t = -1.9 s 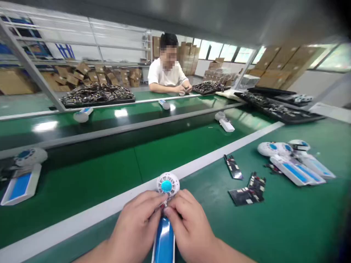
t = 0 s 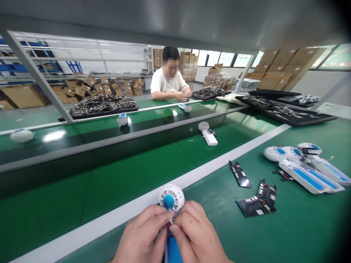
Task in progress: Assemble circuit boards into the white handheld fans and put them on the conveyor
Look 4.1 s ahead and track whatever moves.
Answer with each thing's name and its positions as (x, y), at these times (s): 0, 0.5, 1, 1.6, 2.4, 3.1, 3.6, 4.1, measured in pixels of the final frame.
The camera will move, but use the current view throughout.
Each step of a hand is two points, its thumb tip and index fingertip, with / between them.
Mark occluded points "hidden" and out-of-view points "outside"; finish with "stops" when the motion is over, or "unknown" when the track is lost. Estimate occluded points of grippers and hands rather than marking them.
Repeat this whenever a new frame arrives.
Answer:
white handheld fan with circuit board: (172, 223) (174, 222) (166, 221) (68, 166) (50, 188) stops
white handheld fan with circuit board: (207, 134) (207, 134) (207, 134) (174, 138) (139, 255) (149, 257) (177, 237) (184, 234)
left hand: (163, 222)/(179, 213) (163, 226)/(179, 215) (168, 220)/(182, 224) (131, 170)/(131, 156) (166, 215)/(168, 217) (171, 219)/(175, 224) (176, 220)/(178, 230) (174, 217)/(174, 225)
right hand: (178, 223)/(175, 234) (176, 222)/(180, 234) (173, 221)/(174, 228) (176, 141)/(180, 138) (188, 241)/(184, 218) (181, 221)/(177, 227) (180, 223)/(179, 232) (180, 223)/(174, 227)

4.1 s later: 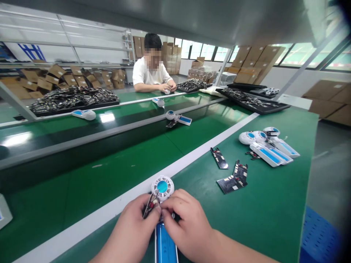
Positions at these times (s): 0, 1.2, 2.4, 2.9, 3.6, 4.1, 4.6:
white handheld fan with circuit board: (164, 218) (173, 213) (90, 147) hidden hidden hidden hidden
white handheld fan with circuit board: (178, 118) (178, 118) (178, 118) (139, 126) (159, 199) (166, 211) (169, 221)
left hand: (160, 206)/(161, 213) (158, 216)/(168, 202) (106, 145)/(99, 135) (129, 133)/(126, 132) (152, 192)/(151, 184) (157, 200)/(157, 207) (155, 211)/(164, 197)
right hand: (166, 210)/(160, 215) (172, 210)/(171, 222) unknown

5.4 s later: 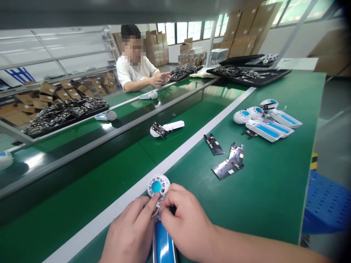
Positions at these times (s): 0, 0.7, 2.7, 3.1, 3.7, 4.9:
white handheld fan with circuit board: (161, 217) (160, 217) outside stops
white handheld fan with circuit board: (166, 129) (166, 129) (115, 155) (124, 193) (120, 221) (134, 225)
left hand: (152, 214)/(160, 195) (152, 210)/(162, 193) (114, 157)/(113, 150) (124, 181)/(118, 191) (134, 216)/(139, 190) (142, 206)/(148, 209)

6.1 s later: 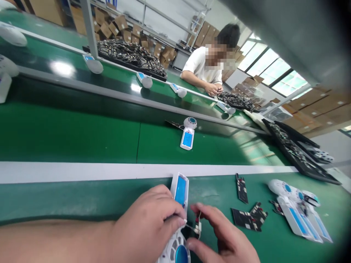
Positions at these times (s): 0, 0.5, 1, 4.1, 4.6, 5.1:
white handheld fan with circuit board: (178, 221) (165, 221) (163, 222) (145, 109) stops
white handheld fan with circuit board: (188, 133) (188, 133) (188, 133) hidden (190, 213) (186, 206)
left hand: (180, 219)/(185, 228) (185, 229)/(185, 241) (184, 232)/(183, 247) unknown
right hand: (192, 235)/(196, 207) (184, 250)/(193, 227) (182, 248)/(190, 223) unknown

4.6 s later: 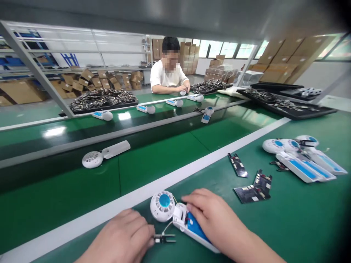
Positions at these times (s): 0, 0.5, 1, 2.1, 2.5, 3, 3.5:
white handheld fan with circuit board: (180, 218) (180, 212) (186, 246) (169, 232) (161, 237) (159, 243) (160, 245)
right hand: (190, 205)/(182, 208) (192, 235)/(188, 201) (210, 237)/(192, 205) (197, 248)/(184, 239) (190, 257)/(180, 240) outside/(178, 243) outside/(180, 246)

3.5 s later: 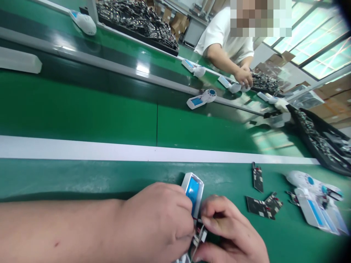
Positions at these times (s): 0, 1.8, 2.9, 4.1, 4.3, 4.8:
white handheld fan with circuit board: (189, 221) (184, 61) stops
white handheld fan with circuit board: (201, 99) (201, 125) (226, 177) (213, 214) (207, 208) (203, 209)
left hand: (195, 232)/(174, 241) (201, 140)/(192, 130) (198, 188)/(210, 181) (193, 213)/(193, 223) (192, 205)/(196, 217) (193, 216)/(186, 224)
right hand: (195, 251)/(202, 228) (196, 189)/(216, 165) (216, 187)/(205, 175) (205, 209)/(205, 193) (200, 222)/(204, 190) (201, 224)/(204, 209)

